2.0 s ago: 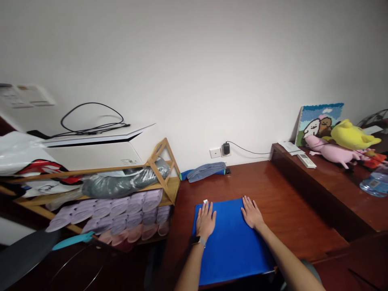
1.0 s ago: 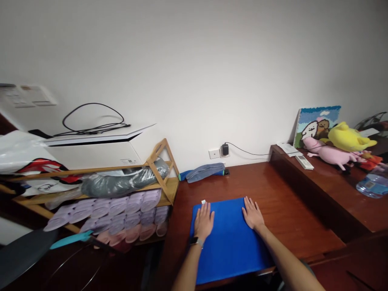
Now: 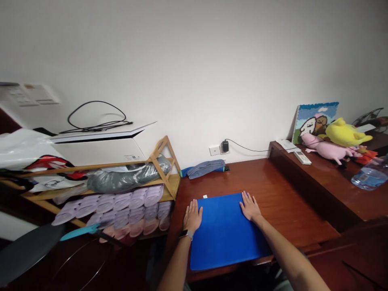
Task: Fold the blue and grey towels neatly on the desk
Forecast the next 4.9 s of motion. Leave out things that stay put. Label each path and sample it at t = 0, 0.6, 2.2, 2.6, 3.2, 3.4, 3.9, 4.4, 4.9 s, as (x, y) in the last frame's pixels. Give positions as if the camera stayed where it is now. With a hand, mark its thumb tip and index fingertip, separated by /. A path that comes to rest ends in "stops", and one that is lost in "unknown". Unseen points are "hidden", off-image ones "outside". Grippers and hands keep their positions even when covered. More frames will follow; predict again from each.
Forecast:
bright blue square towel: (227, 229) (227, 229) (227, 229) (223, 233) (226, 258) (229, 246) (227, 223) (229, 228) (229, 228)
left hand: (201, 206)/(196, 198) (248, 224)/(246, 212) (198, 272)/(201, 256) (186, 275)/(195, 264) (165, 212)/(166, 202) (190, 195)/(192, 191) (210, 215)/(208, 205) (229, 208)/(228, 198) (212, 203)/(210, 194)
right hand: (240, 200)/(242, 192) (249, 224)/(249, 212) (264, 263)/(258, 243) (270, 255)/(261, 245) (294, 207)/(288, 200) (263, 187)/(260, 185) (247, 213)/(247, 203) (243, 202)/(245, 194) (243, 202)/(245, 194)

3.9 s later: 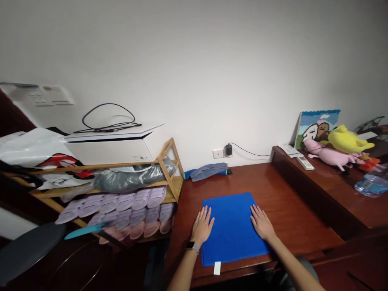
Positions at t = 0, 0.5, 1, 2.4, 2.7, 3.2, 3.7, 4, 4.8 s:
left hand: (214, 219)/(211, 208) (232, 212)/(231, 202) (216, 206)/(213, 198) (234, 218)/(231, 206) (249, 231)/(244, 217) (215, 246)/(213, 229) (210, 263)/(204, 246) (246, 234)/(244, 218) (247, 211)/(245, 201)
right hand: (251, 218)/(251, 208) (247, 207)/(248, 198) (247, 207)/(248, 198) (251, 213)/(251, 201) (252, 228)/(253, 215) (256, 234)/(257, 218) (258, 242)/(258, 228) (249, 220)/(248, 208) (244, 207)/(244, 198)

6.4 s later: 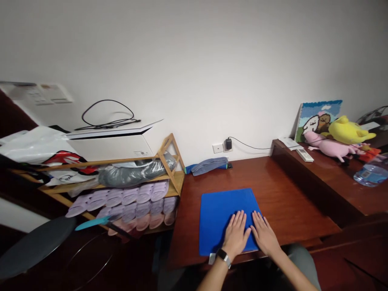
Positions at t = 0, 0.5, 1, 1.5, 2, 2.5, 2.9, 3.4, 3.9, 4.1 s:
bright blue square towel: (230, 221) (230, 221) (231, 224) (245, 233) (267, 193) (263, 161) (261, 169) stops
left hand: (246, 229)/(244, 212) (205, 240)/(203, 224) unknown
right hand: (250, 225)/(251, 212) (252, 228)/(251, 215) (274, 255)/(261, 243) (300, 233)/(291, 223) (298, 162)/(294, 162) (291, 162)/(287, 159) (283, 183)/(282, 178) (247, 177)/(244, 176) (214, 165)/(212, 163) (210, 155)/(205, 148)

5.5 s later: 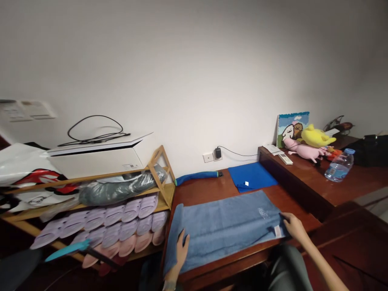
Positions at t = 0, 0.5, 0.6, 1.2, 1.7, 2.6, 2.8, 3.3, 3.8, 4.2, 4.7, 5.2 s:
grey-blue long towel: (227, 228) (227, 232) (227, 232) (221, 233) (243, 238) (236, 219) (241, 230) (232, 239) (232, 238) (232, 239) (232, 236) (230, 230)
left hand: (186, 236)/(185, 230) (177, 256)/(177, 246) (176, 253)/(175, 244) (166, 230)/(170, 226) (221, 234)/(217, 223) (206, 241)/(203, 215) (184, 238)/(190, 231) (183, 231)/(184, 225) (174, 217)/(174, 213) (174, 228)/(178, 221) (183, 222)/(181, 214) (183, 218)/(182, 211)
right hand: (285, 219)/(280, 214) (291, 229)/(285, 222) (291, 230)/(285, 223) (267, 233)/(264, 228) (233, 221)/(228, 217) (284, 137)/(277, 143) (291, 173)/(281, 172) (277, 214)/(274, 208) (271, 222)/(268, 212) (273, 213)/(270, 207) (268, 200)/(266, 196) (263, 196)/(264, 191)

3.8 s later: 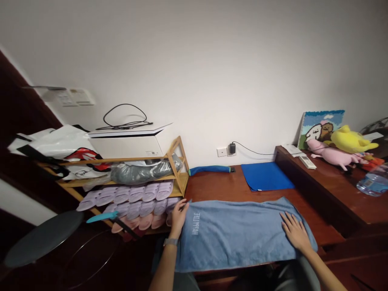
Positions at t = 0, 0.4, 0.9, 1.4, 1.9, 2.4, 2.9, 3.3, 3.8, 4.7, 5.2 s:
grey-blue long towel: (241, 233) (241, 234) (242, 231) (240, 225) stops
left hand: (187, 203)/(186, 200) (187, 213)/(190, 207) (194, 209)/(193, 202) (195, 205)/(194, 198) (197, 208)/(198, 200) (196, 207)/(195, 200) stops
right hand: (283, 224)/(280, 214) (286, 216)/(283, 209) (281, 202)/(279, 197) (276, 197)/(277, 192) (277, 202)/(275, 195) (275, 201)/(274, 194) (275, 200)/(274, 194) (248, 197)/(245, 191) (266, 199)/(265, 193) (275, 195)/(273, 191) (273, 197)/(275, 190)

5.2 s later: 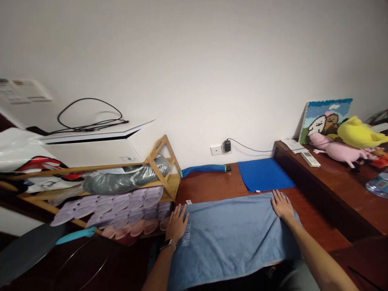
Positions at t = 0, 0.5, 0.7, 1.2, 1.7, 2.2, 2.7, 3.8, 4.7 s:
left hand: (187, 214)/(185, 205) (187, 213)/(186, 204) (187, 212)/(185, 204) (193, 230)/(192, 218) (191, 230)/(191, 218) (190, 232)/(190, 220) (178, 258)/(177, 242) (186, 211)/(187, 203) (185, 211)/(186, 204)
right hand: (273, 199)/(274, 191) (274, 201)/(275, 192) (274, 198)/(275, 191) (242, 223)/(239, 211) (283, 223)/(282, 211) (282, 221)/(283, 210) (276, 240)/(272, 224) (273, 198)/(272, 191) (275, 198)/(273, 192)

